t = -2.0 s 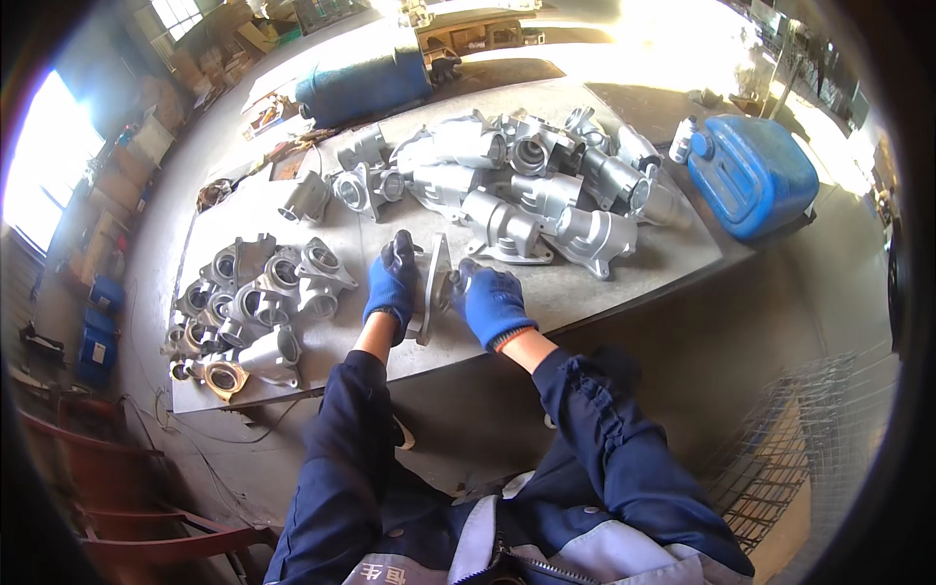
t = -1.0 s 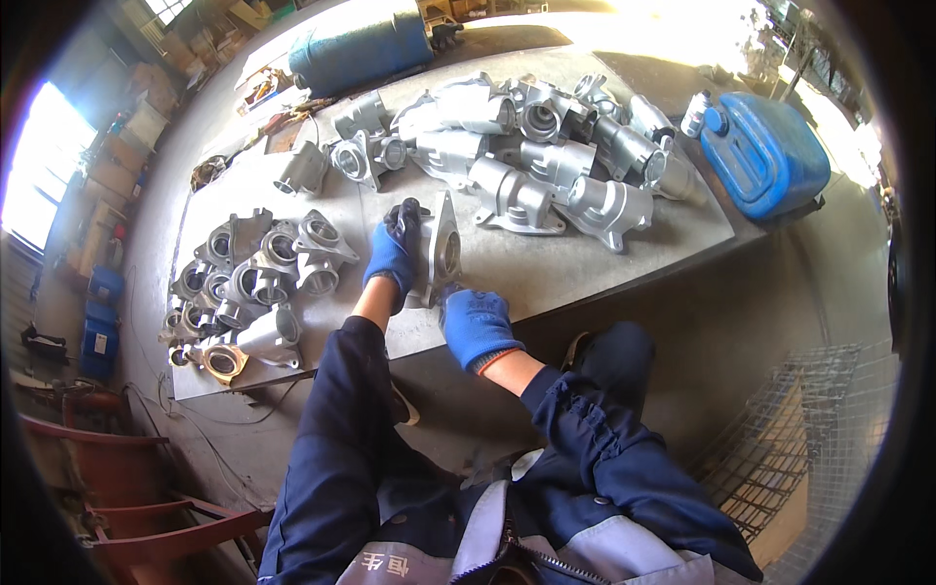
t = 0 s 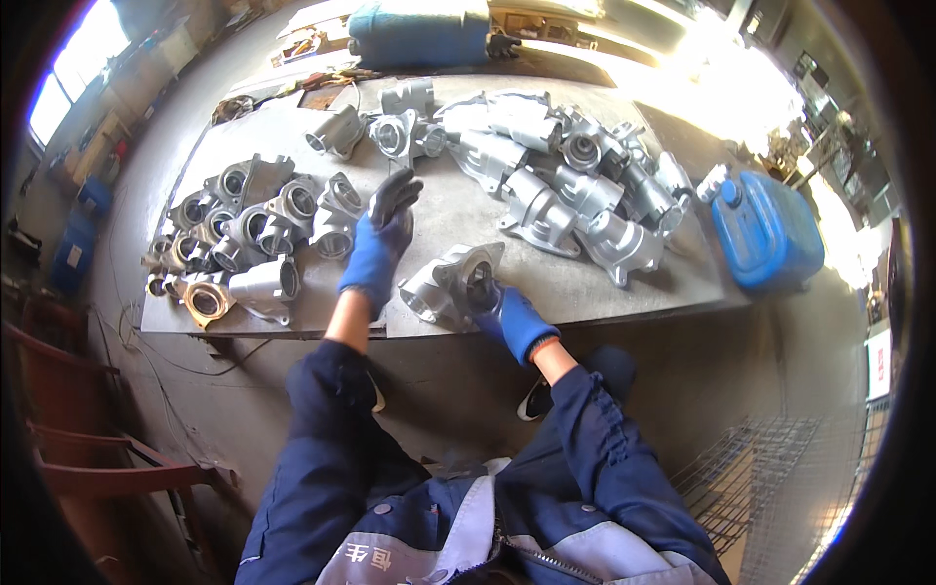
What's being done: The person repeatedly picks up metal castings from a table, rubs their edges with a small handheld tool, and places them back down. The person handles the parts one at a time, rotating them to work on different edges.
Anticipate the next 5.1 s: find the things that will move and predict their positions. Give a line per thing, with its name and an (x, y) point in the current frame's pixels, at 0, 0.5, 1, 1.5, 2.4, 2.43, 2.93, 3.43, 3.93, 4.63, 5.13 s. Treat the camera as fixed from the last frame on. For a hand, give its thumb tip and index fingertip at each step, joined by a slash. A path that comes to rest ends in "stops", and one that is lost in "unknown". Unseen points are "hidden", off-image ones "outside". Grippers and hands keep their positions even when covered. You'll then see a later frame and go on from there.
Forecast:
small dark handheld deburring tool: (480, 294) (487, 270) (495, 303) (495, 317) (502, 276) (500, 278) (476, 266) (501, 284) (541, 368) (542, 344) (543, 334)
silver casting with triangular flange: (450, 285) (455, 289) (460, 286) (465, 287) (458, 281) (457, 281) (455, 279) (452, 281) (364, 272) (357, 269) (353, 267)
silver casting with triangular flange: (405, 137) (405, 137) (405, 137) (405, 137) (405, 137) (405, 137) (405, 137) (405, 137) (405, 137) (408, 138) (426, 199)
left hand: (410, 212)/(409, 180) (425, 286)/(447, 262) (432, 283)/(439, 267) (422, 287)/(437, 267) (432, 311)/(429, 287) (432, 313)/(429, 289) (424, 301)/(422, 298) (431, 307)/(427, 281) (346, 300)/(336, 276) (418, 133)/(383, 105) (434, 190)/(417, 178)
right hand: (465, 301)/(471, 294) (476, 280)/(480, 281) (487, 308)/(489, 311) (488, 328)/(491, 316) (503, 284)/(502, 285) (501, 288)/(500, 289) (485, 272)/(489, 272) (503, 289)/(503, 294) (520, 371)/(526, 373) (527, 350)/(519, 358) (528, 337)/(516, 345)

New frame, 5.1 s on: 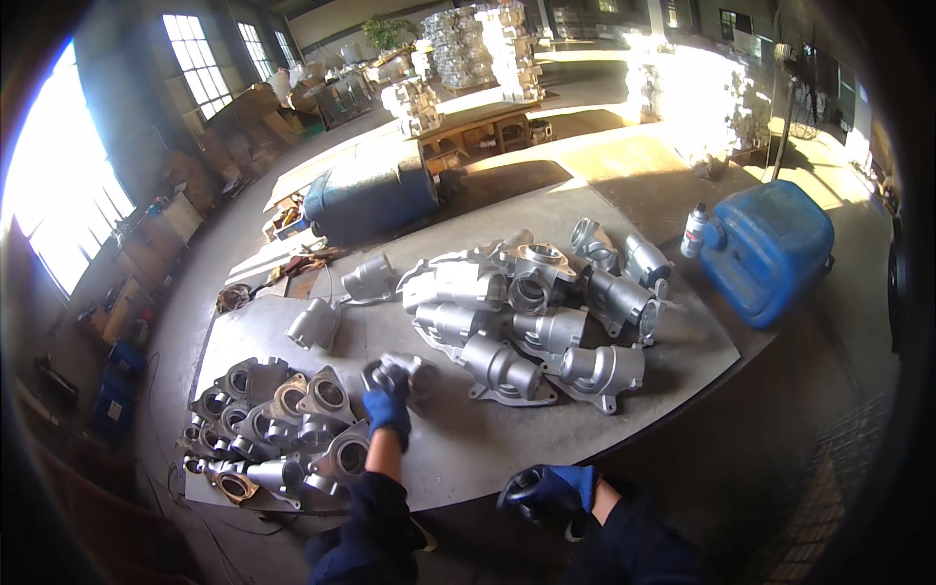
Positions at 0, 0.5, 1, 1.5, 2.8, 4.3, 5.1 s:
small dark handheld deburring tool: (525, 487) (488, 458) (495, 440) (474, 488) (492, 427) (507, 424) (514, 426)
silver casting with triangular flange: (395, 380) (441, 448) (440, 461) (437, 462) (440, 459) (453, 444) (467, 440)
left hand: (399, 370)/(382, 361) (444, 474)/(439, 461) (458, 478)/(451, 416) (446, 482)/(451, 434) (448, 478)/(453, 431) (434, 449)/(433, 422) (447, 440)/(447, 429)
right hand: (508, 495)/(501, 502) (482, 440)/(472, 437) (501, 452)/(498, 448) (476, 497)/(478, 498) (489, 438)/(491, 437) (506, 423)/(506, 422) (517, 408)/(522, 411)

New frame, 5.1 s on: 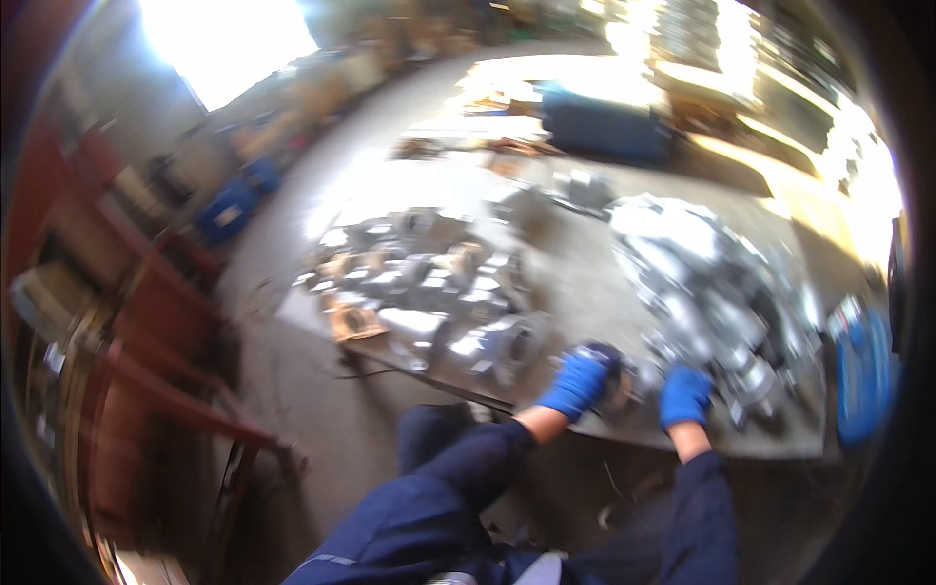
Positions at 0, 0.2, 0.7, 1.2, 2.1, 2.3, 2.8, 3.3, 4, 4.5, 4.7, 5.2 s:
small dark handheld deburring tool: (658, 391) (658, 393) (652, 411) (651, 393) (631, 422) (625, 476) (630, 460) (628, 428) (642, 402) (642, 383) (647, 352) (633, 374)
silver casting with triangular flange: (617, 382) (618, 381) (603, 392) (615, 377) (611, 374) (605, 354) (607, 397) (607, 395) (610, 386) (611, 380) (612, 374) (601, 380)
left hand: (602, 372)/(608, 363) (606, 373)/(612, 361) (595, 371)/(603, 361) (603, 393)/(625, 350) (603, 382)/(620, 344) (596, 376)/(620, 349) (588, 427)/(597, 392) (569, 426)/(574, 377) (584, 428)/(577, 379) (594, 415)/(578, 372) (596, 417)/(579, 374) (619, 348)/(612, 341)
right hand: (669, 377)/(668, 382) (662, 383)/(662, 384) (642, 410)/(642, 413) (640, 392)/(640, 398) (629, 425)/(628, 424) (619, 455)/(617, 459) (627, 453)/(633, 449) (623, 431)/(625, 429) (641, 403)/(646, 400) (635, 383)/(639, 389) (648, 360)/(649, 357) (622, 385)/(624, 385)

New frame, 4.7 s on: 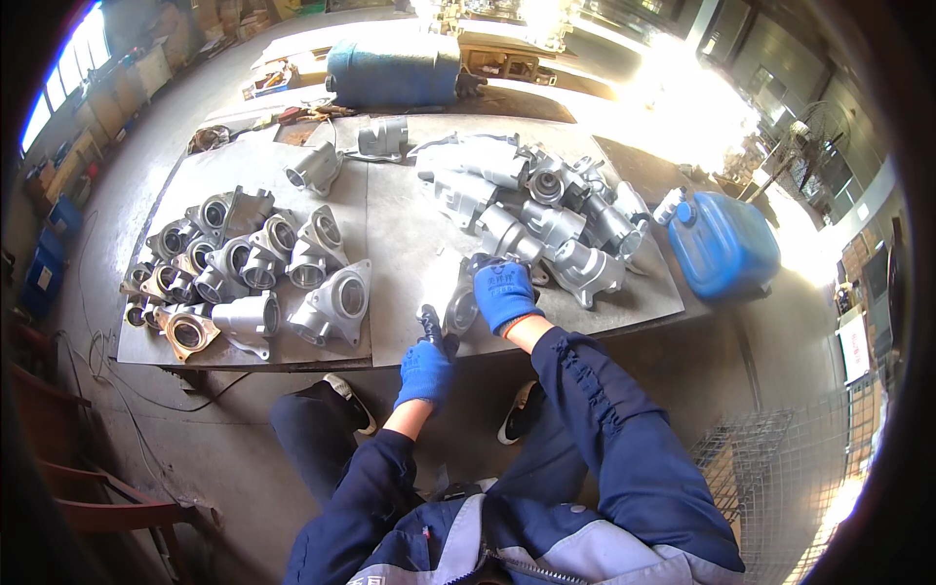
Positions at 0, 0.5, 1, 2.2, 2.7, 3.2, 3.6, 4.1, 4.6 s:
small dark handheld deburring tool: (481, 266) (473, 290) (459, 321) (476, 314) (483, 273) (487, 285) (487, 267) (501, 242) (489, 262)
silver casting with triangular flange: (453, 295) (445, 301) (450, 308) (442, 310) (443, 291) (453, 283) (454, 271) stops
left hand: (453, 340)/(421, 305) (453, 266)/(444, 263) (476, 255)/(468, 265) (441, 283)/(437, 264) (444, 261)/(444, 255) (453, 239)/(456, 246) (455, 224)/(454, 236) (455, 215)/(453, 230) (452, 216)/(450, 228)
right hand: (484, 272)/(484, 270) (467, 303)/(469, 303) (455, 341)/(455, 342) (475, 271)/(454, 284) (476, 284)/(479, 270) (478, 286)/(482, 275) (485, 257)/(492, 270) (498, 240)/(503, 244) (486, 270)/(485, 266)

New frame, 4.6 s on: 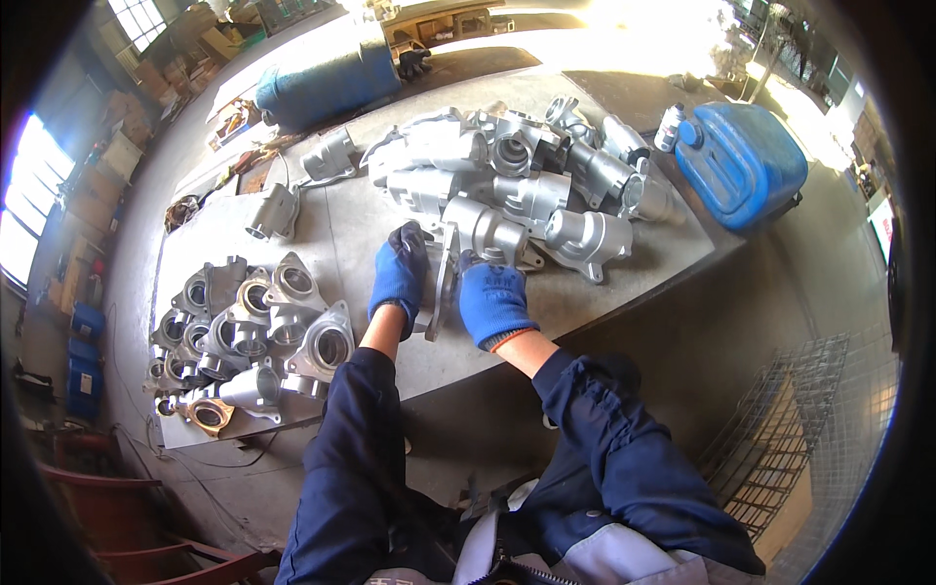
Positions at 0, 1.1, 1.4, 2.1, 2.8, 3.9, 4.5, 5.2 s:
small dark handheld deburring tool: (469, 266) (467, 345) (461, 340) (462, 313) (491, 344) (497, 334) (476, 355) (478, 319)
silver casting with triangular flange: (434, 278) (437, 319) (429, 331) (428, 331) (435, 329) (428, 331) stops
left hand: (412, 228)/(419, 238) (425, 268)/(425, 275) (404, 269)/(418, 265) (422, 353)/(415, 309) (410, 343)/(406, 310) (404, 371)/(400, 321) (406, 376)/(402, 340) (404, 382)/(399, 356)
right hand: (467, 276)/(468, 270) (455, 354)/(461, 330) (440, 351)/(441, 327) (461, 319)/(457, 312) (489, 355)/(491, 355) (495, 333)/(498, 330) (480, 368)/(482, 367) (479, 333)/(484, 334)

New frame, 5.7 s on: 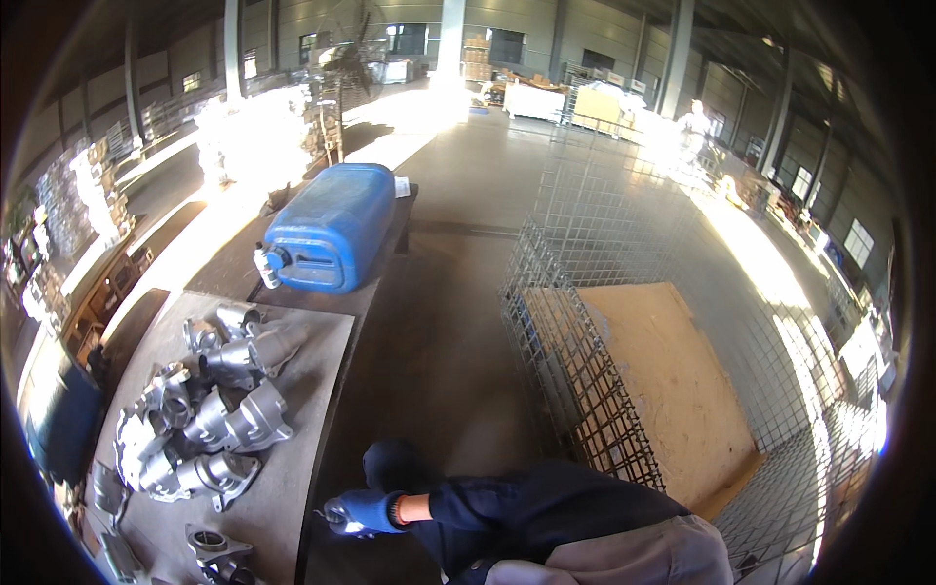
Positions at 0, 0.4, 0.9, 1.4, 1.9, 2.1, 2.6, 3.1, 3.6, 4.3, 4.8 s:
small dark handheld deburring tool: (339, 516) (365, 525) (374, 524) (370, 533) (319, 535) (289, 521) (292, 531) (282, 537) (319, 543) (282, 528) (292, 545)
silver casting with triangular flange: (219, 557) (194, 558) (168, 557) (161, 562) stops
silver casting with triangular flange: (216, 477) (216, 477) (216, 477) (225, 470) (238, 546) (237, 547) (244, 540) (266, 564) stops
left hand: (247, 581)/(208, 566) (215, 555)/(178, 541) (167, 574)/(137, 569) (237, 483)/(213, 453) (232, 552)/(222, 561) (249, 561)/(209, 519) (262, 552)/(227, 516) (285, 578)/(247, 542) stops
right hand: (331, 526)/(342, 526) (353, 536)/(361, 542) (345, 512)/(339, 527) (349, 525)/(341, 531) (318, 540)/(317, 537) (288, 524)/(286, 522) (298, 538)/(296, 536) (286, 547)/(282, 533) (324, 553)/(324, 550) (279, 529)/(283, 525) (292, 550)/(296, 546)

